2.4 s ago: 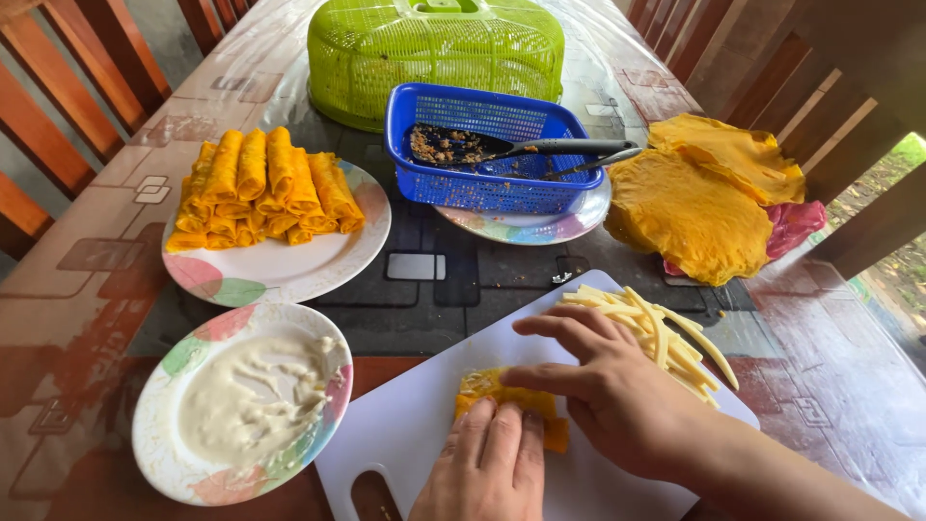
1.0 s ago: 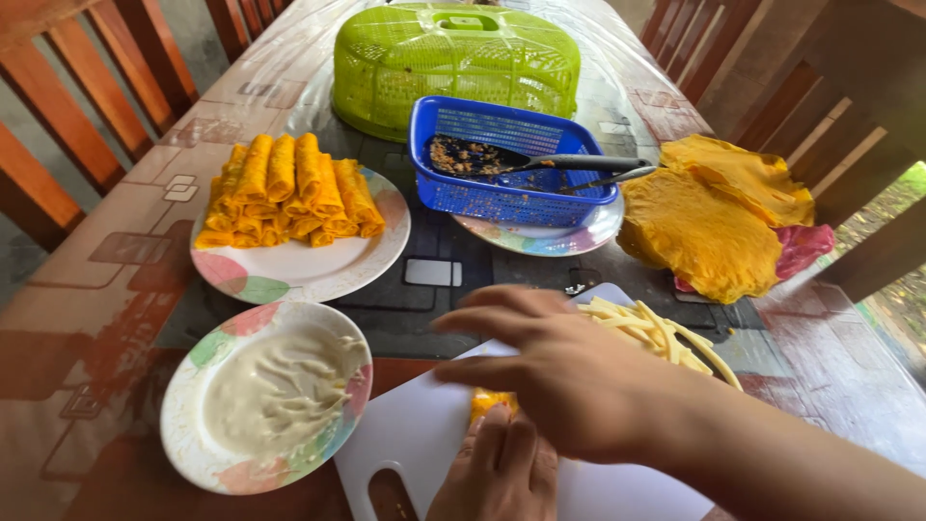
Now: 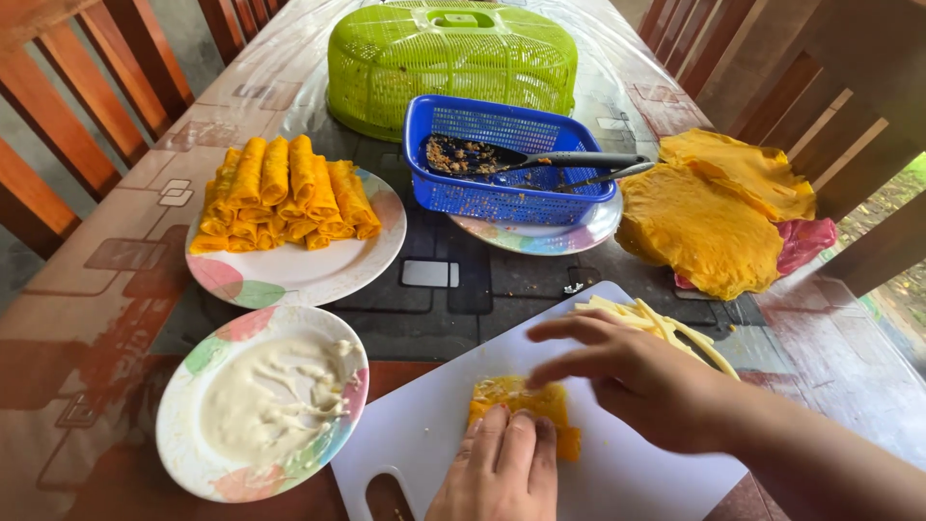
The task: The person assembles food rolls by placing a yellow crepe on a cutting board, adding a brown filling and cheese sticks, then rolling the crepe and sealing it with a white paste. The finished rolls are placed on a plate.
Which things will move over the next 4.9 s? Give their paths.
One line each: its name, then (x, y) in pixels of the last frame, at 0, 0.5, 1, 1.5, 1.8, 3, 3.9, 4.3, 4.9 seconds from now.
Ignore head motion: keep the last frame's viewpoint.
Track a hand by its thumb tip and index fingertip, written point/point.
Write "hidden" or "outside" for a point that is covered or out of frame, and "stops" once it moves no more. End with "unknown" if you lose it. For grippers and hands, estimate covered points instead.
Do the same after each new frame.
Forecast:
rolled yellow crepe: (522, 415) (522, 415) (524, 414) (521, 412) (524, 414) (529, 417) (536, 408) (542, 395) (541, 390)
left hand: (538, 458)/(529, 420) (531, 459)/(536, 419) (534, 457)/(538, 422) (531, 457)/(536, 420) (534, 463)/(538, 422) (522, 464)/(531, 430) (507, 387)/(516, 389) (518, 404)/(506, 397) (517, 402)/(510, 386)
right hand: (604, 391)/(535, 389) (610, 411)/(547, 410) (629, 398)/(552, 371) (580, 406)/(507, 389) (576, 396)/(510, 380) (565, 463)/(558, 410) (564, 405)/(560, 386) (559, 429)/(555, 373) (559, 418)/(557, 349)

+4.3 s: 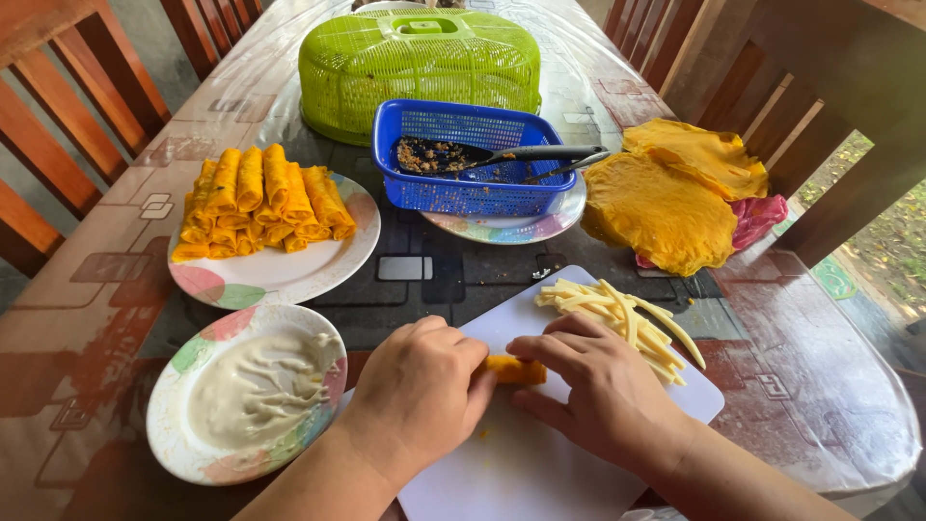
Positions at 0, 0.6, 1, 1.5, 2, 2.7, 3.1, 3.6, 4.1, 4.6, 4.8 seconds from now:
rolled yellow crepe: (505, 370) (504, 367) (506, 395) (534, 284) (505, 292) (501, 301) (501, 303) (500, 308) (510, 325) (504, 302) (502, 299)
left hand: (483, 380)/(472, 375) (483, 379)/(476, 366) (489, 411)/(477, 399) (527, 319)/(532, 240) (499, 307)/(503, 286) (500, 308)/(503, 295) (500, 312)/(505, 299) (479, 327)/(495, 295) (504, 349)/(527, 315) (509, 335)/(523, 304) (513, 339)/(519, 298)
right hand: (521, 401)/(515, 349) (522, 391)/(517, 328) (529, 414)/(507, 332) (571, 255)/(538, 242) (542, 330)/(535, 245) (528, 336)/(516, 297) (523, 339)/(502, 296) (530, 343)/(539, 280) (532, 352)/(546, 266) (516, 351)/(532, 251) (506, 360)/(518, 253)

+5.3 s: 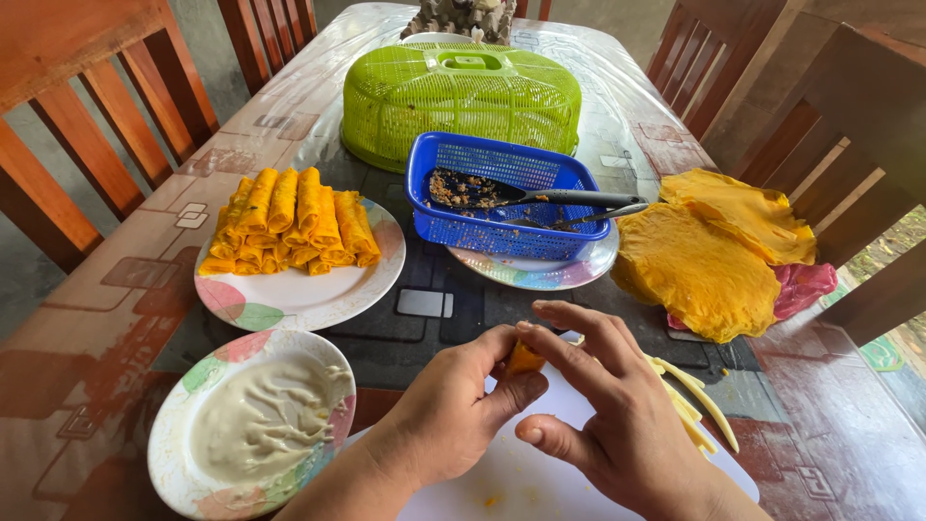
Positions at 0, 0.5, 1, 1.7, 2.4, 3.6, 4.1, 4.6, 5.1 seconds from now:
rolled yellow crepe: (522, 360) (516, 349) (376, 302) (349, 177) (351, 182) hidden (386, 214) stops
flat round yellow crepe: (699, 269) (699, 269) (699, 269) (699, 269) (699, 269) (699, 269) (699, 269) (690, 249) (739, 202)
left hand: (542, 380)/(545, 354) (527, 392)/(526, 341) (370, 324)/(348, 274) (315, 195)/(315, 158) (303, 178)/(295, 151) (415, 162)/(412, 135) (629, 237)/(634, 223) (648, 293)/(651, 292) (703, 241)/(703, 158)
right hand: (515, 437)/(527, 328) (560, 380)/(574, 263) (394, 302)/(388, 240) (346, 138)/(347, 151) (345, 190)/(364, 186) (444, 212)/(450, 197) (685, 243)/(686, 224) (704, 307)/(698, 278) (793, 185)/(789, 180)

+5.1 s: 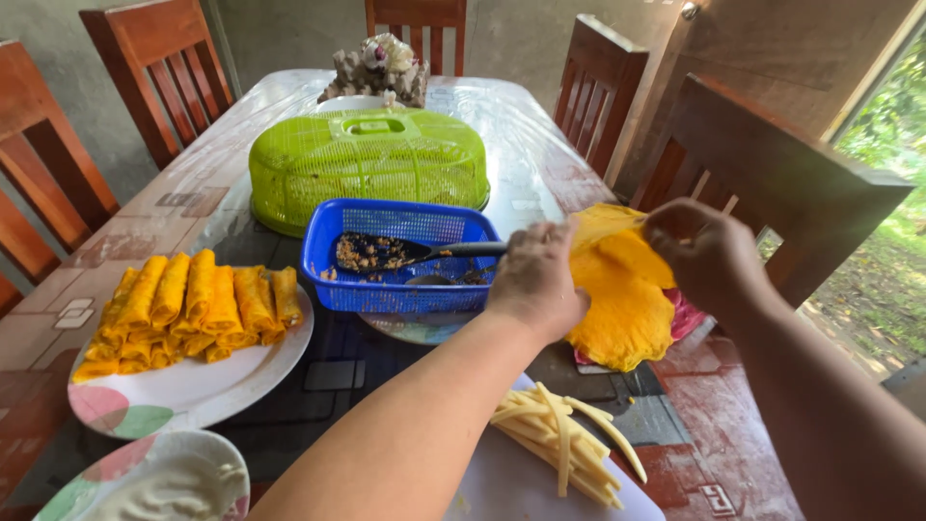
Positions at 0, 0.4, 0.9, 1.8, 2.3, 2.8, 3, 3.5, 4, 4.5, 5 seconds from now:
flat round yellow crepe: (619, 249) (632, 376) (443, 503) (396, 457) stops
black slotted spatula: (434, 252) (434, 252) (434, 252) (434, 252) (431, 254) (445, 215) (436, 206) (407, 167) (359, 167) (371, 169) (380, 154)
metal spoon: (466, 278) (466, 278) (466, 278) (466, 278) (466, 278) (466, 278) (466, 278) (466, 278) (458, 240) (411, 212) (428, 212)
left hand: (581, 294)/(570, 218) (550, 324)/(552, 305) outside/(374, 505) (306, 416)/(327, 381) (332, 252)/(305, 260) (378, 244)/(369, 188) (440, 236)/(434, 190) (410, 185)/(403, 179) (363, 170)/(359, 162) (371, 168)/(361, 162) (381, 151)/(380, 151)
right hand: (650, 235)/(649, 230) (649, 251)/(629, 257) outside (498, 399)/(481, 371) (463, 264)/(452, 238) (464, 207)/(451, 197) (438, 195)/(427, 183) (470, 271)/(463, 266) (485, 237)/(491, 240) (466, 236)/(423, 211) (472, 228)/(442, 214)

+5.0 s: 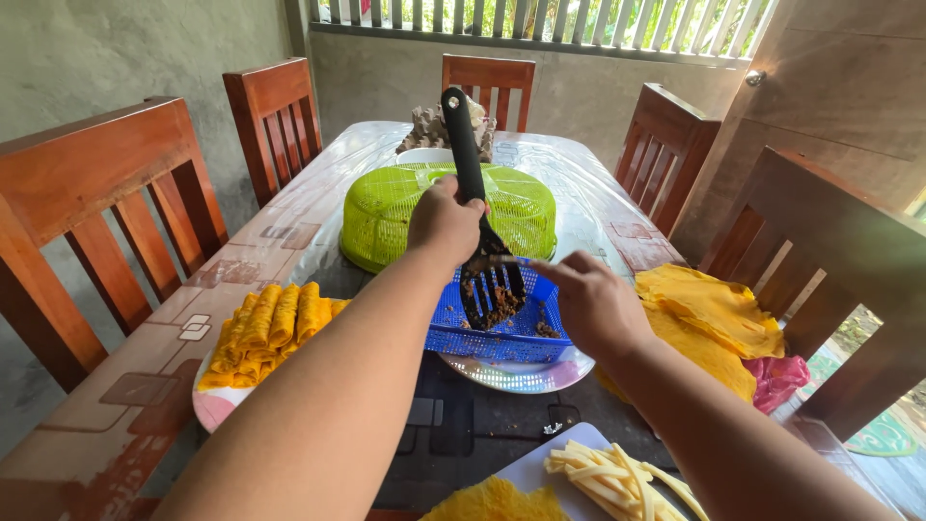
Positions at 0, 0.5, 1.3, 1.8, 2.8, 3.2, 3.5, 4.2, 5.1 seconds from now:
black slotted spatula: (475, 204) (473, 201) (467, 206) (469, 200) (456, 221) (460, 213) (467, 207) (463, 204) (432, 207)
metal spoon: (524, 262) (519, 262) (538, 294) (528, 302) (552, 256) (566, 304) (560, 270) (552, 256) (570, 296)
left hand: (480, 202)/(476, 202) (480, 201)/(481, 194) (474, 205)/(465, 199) (477, 199)/(466, 193) (451, 220)/(457, 202) (457, 208)/(456, 191) (464, 206)/(463, 184) (464, 201)/(459, 183) (429, 201)/(414, 193)
right hand: (562, 279)/(532, 264) (550, 273)/(521, 264) (575, 299)/(545, 291) (572, 311)/(543, 302) (585, 274)/(554, 267) (593, 304)/(554, 304) (595, 278)/(554, 274) (588, 267)/(556, 256) (601, 317)/(573, 301)

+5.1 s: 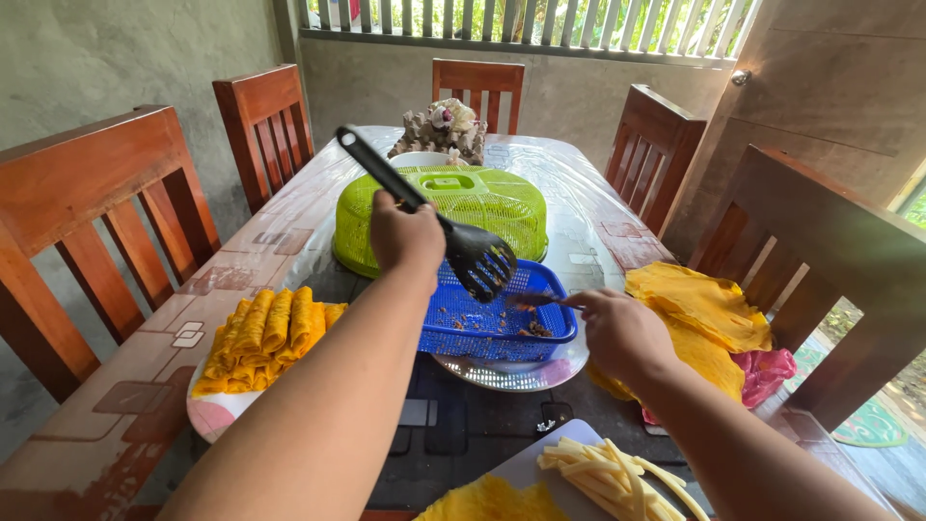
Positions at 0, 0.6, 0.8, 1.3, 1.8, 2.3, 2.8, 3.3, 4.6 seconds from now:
black slotted spatula: (427, 214) (343, 237) (310, 240) (449, 281) (484, 355) hidden hidden hidden hidden
metal spoon: (558, 301) (568, 276) (606, 260) (657, 230) (665, 253) (617, 337) (516, 396) (418, 493) (469, 514)
blue plastic basket: (489, 310) (486, 299) (519, 276) (551, 239) (554, 262) (492, 380) (484, 466) (488, 476) (450, 459)
left hand: (423, 209)/(409, 201) (346, 221)/(323, 222) (313, 227)/(289, 231) (465, 283)/(459, 281) (437, 338)/(475, 318) (382, 404)/(398, 395) (326, 420)/(373, 396) (292, 428)/(363, 414) (254, 453)/(312, 424)
right hand: (596, 320)/(568, 305) (563, 320)/(564, 339) (599, 304)/(598, 326) (639, 275)/(631, 297) (645, 303)/(643, 328) (616, 405)/(611, 432) (560, 426)/(531, 390) outside/(439, 491) outside/(495, 509)

